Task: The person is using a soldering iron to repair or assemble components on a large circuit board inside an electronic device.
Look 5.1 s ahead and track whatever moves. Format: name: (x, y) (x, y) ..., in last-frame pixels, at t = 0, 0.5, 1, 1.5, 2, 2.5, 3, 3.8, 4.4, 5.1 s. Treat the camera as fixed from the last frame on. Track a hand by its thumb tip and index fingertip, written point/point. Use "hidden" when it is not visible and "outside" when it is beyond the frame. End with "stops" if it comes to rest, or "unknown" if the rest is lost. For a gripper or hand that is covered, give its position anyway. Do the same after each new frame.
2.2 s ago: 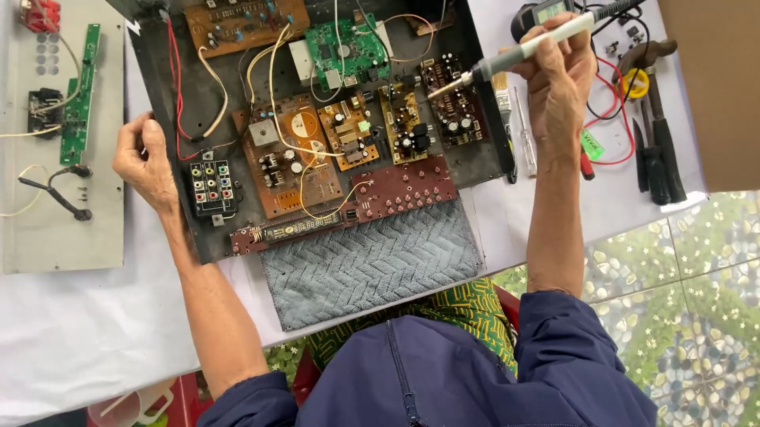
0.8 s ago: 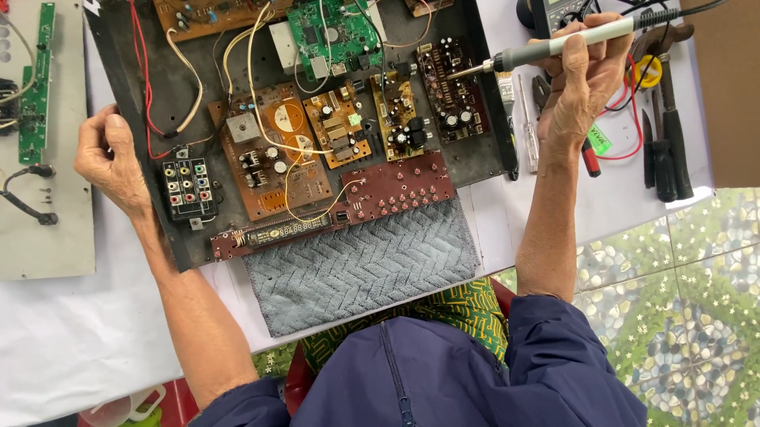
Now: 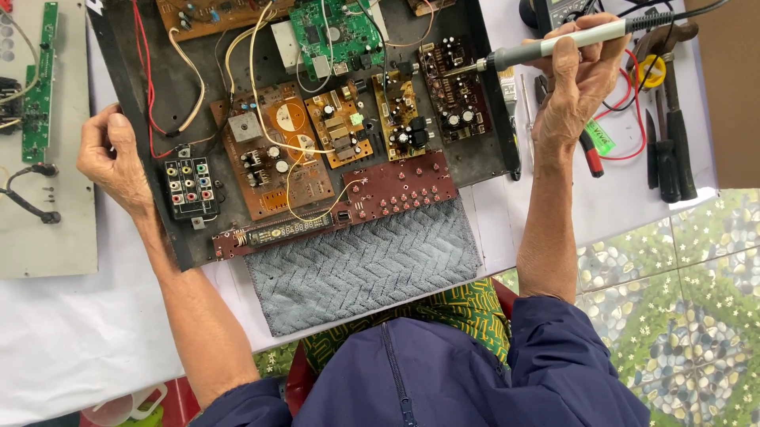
right hand: (564, 39)/(581, 30) (530, 48)/(545, 39) (533, 48)/(549, 38) (538, 46)/(554, 38) (525, 54)/(538, 40) (524, 50)/(538, 40) (522, 53)/(539, 40) (518, 56)/(533, 44) (504, 59)/(517, 48) (528, 57)/(540, 45)

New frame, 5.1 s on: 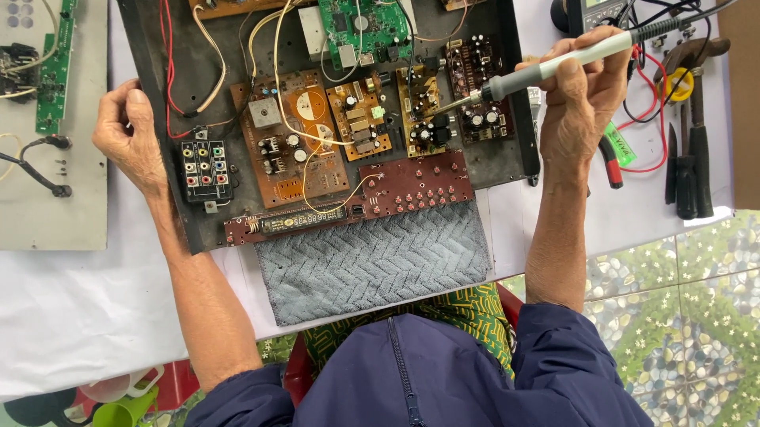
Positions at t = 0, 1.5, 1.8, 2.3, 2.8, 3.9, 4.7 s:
right hand: (567, 57)/(580, 47) (611, 49)/(626, 39) (602, 47)/(619, 39) (629, 51)/(649, 42) (648, 53)/(673, 43) (667, 54)/(692, 41) (652, 52)/(665, 37)

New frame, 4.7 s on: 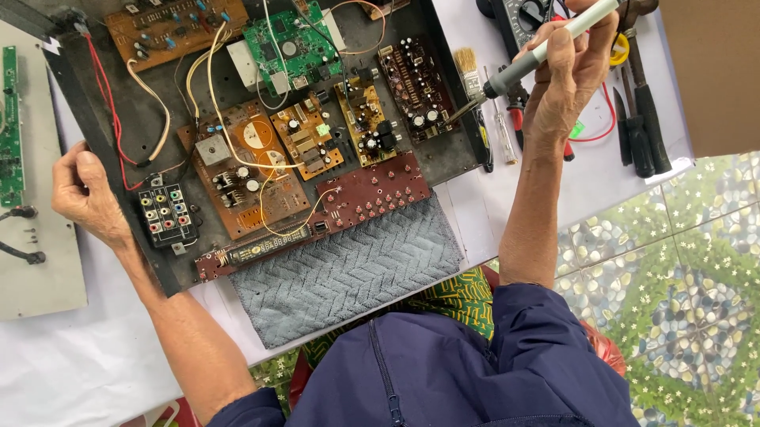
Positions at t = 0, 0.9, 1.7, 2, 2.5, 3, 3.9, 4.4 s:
right hand: (556, 31)/(566, 14) (553, 32)/(572, 8) (568, 28)/(588, 7) (570, 26)/(596, 5) (553, 31)/(567, 23) (515, 34)/(527, 25) (512, 34)/(524, 28) (502, 43)/(513, 34)

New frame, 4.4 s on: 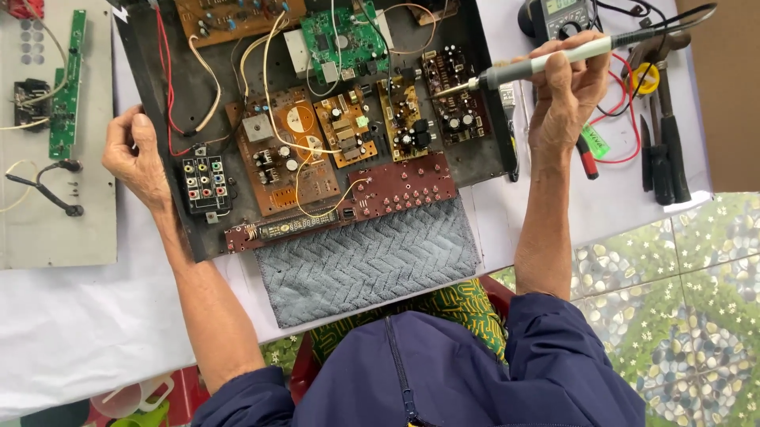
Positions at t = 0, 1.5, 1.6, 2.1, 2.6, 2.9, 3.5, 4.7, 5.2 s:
right hand: (550, 58)/(560, 51) (544, 59)/(558, 53) (542, 59)/(555, 53) (535, 60)/(549, 55) (554, 57)/(565, 53) (535, 63)/(549, 56) (529, 65)/(539, 58) (506, 76)/(517, 65) (530, 68)/(541, 60)

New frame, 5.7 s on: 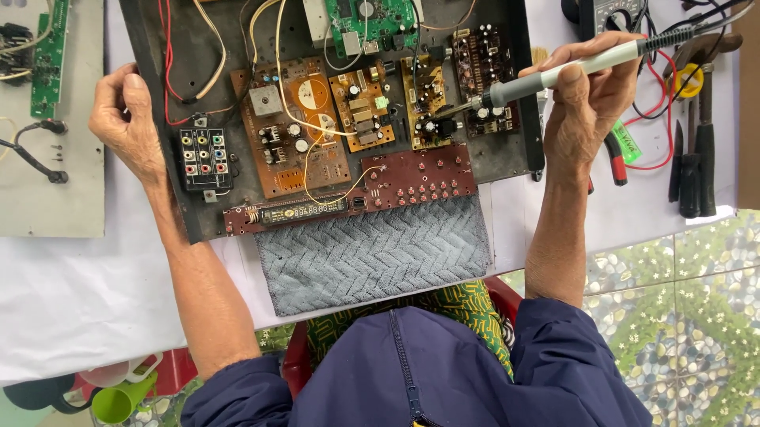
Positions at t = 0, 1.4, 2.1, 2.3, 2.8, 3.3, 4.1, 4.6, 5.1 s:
right hand: (572, 65)/(586, 52) (571, 63)/(586, 55) (504, 91)/(520, 79) (509, 88)/(525, 74) (573, 70)/(584, 59) (603, 52)/(619, 50) (594, 55)/(607, 51) (585, 52)/(600, 52) (598, 52)/(609, 53)

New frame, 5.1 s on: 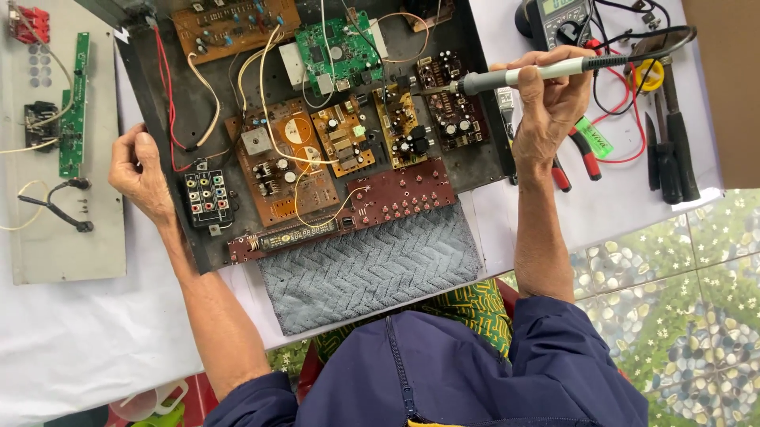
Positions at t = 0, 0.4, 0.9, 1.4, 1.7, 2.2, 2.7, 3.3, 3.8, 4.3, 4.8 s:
right hand: (530, 65)/(542, 64) (522, 67)/(534, 63) (564, 54)/(576, 56) (549, 57)/(566, 55) (551, 58)/(565, 57) (542, 55)/(558, 56) (540, 57)/(554, 55) (531, 58)/(547, 56) (549, 57)/(562, 57) (553, 56)/(567, 56) (556, 58)/(570, 56)

